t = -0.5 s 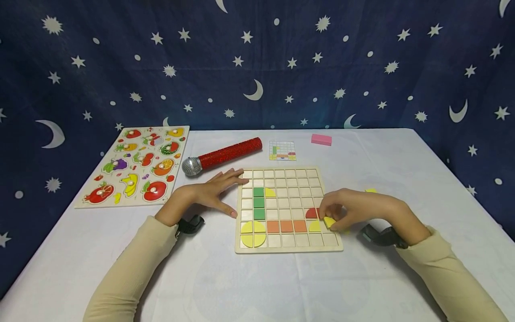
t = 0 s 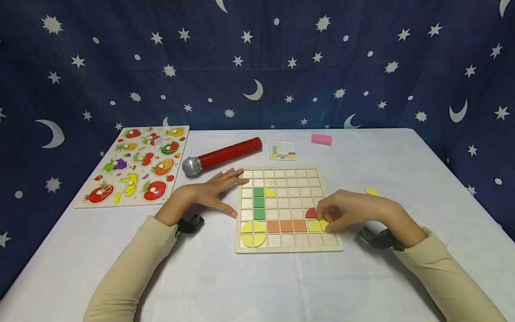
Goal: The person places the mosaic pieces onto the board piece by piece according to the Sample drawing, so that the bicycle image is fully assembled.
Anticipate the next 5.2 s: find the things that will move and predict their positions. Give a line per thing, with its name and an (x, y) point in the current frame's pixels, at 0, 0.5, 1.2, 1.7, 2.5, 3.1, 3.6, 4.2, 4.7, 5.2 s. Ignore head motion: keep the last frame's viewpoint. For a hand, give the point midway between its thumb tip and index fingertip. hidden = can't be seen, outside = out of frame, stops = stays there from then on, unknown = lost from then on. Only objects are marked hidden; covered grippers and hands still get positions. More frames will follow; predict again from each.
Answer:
yellow quarter-circle mosaic piece: (345, 227) (345, 227) (343, 221) (341, 216) (340, 212) (325, 227) (318, 238) stops
right hand: (327, 229) (329, 226) (343, 221) (344, 222) (344, 217) (329, 233) (323, 243) stops

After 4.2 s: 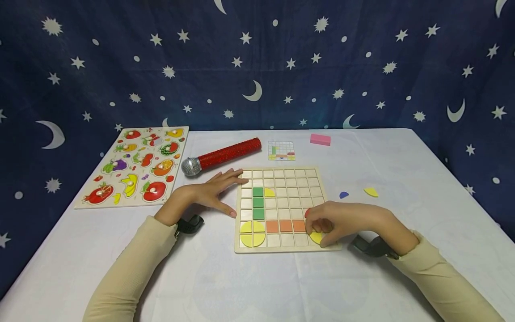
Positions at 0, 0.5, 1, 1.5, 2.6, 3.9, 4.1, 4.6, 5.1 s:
yellow quarter-circle mosaic piece: (371, 191) (371, 191) (371, 191) (371, 191) hidden (364, 189) (364, 190) (357, 194) (336, 209)
right hand: (319, 243) (320, 241) (319, 242) (321, 237) (362, 196) (364, 192) (364, 194) (356, 199) (336, 216)

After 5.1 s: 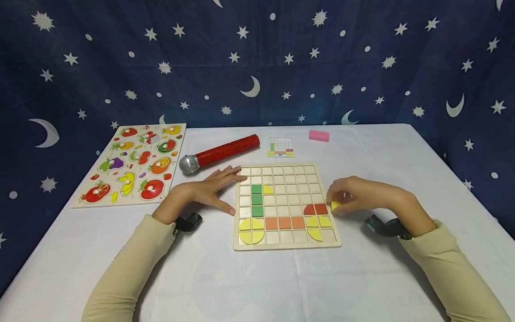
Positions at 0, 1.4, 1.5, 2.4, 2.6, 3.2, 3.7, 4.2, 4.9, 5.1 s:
yellow quarter-circle mosaic piece: (335, 206) (326, 234) stops
small blue semicircle mosaic piece: (342, 191) (342, 191) (342, 191) hidden hidden (341, 190) (341, 192) (337, 193) (323, 200) (315, 208)
right hand: (335, 213) (331, 236) (332, 236) (341, 206) (344, 199) (340, 194) (340, 198) (337, 196) (323, 206) (314, 215)

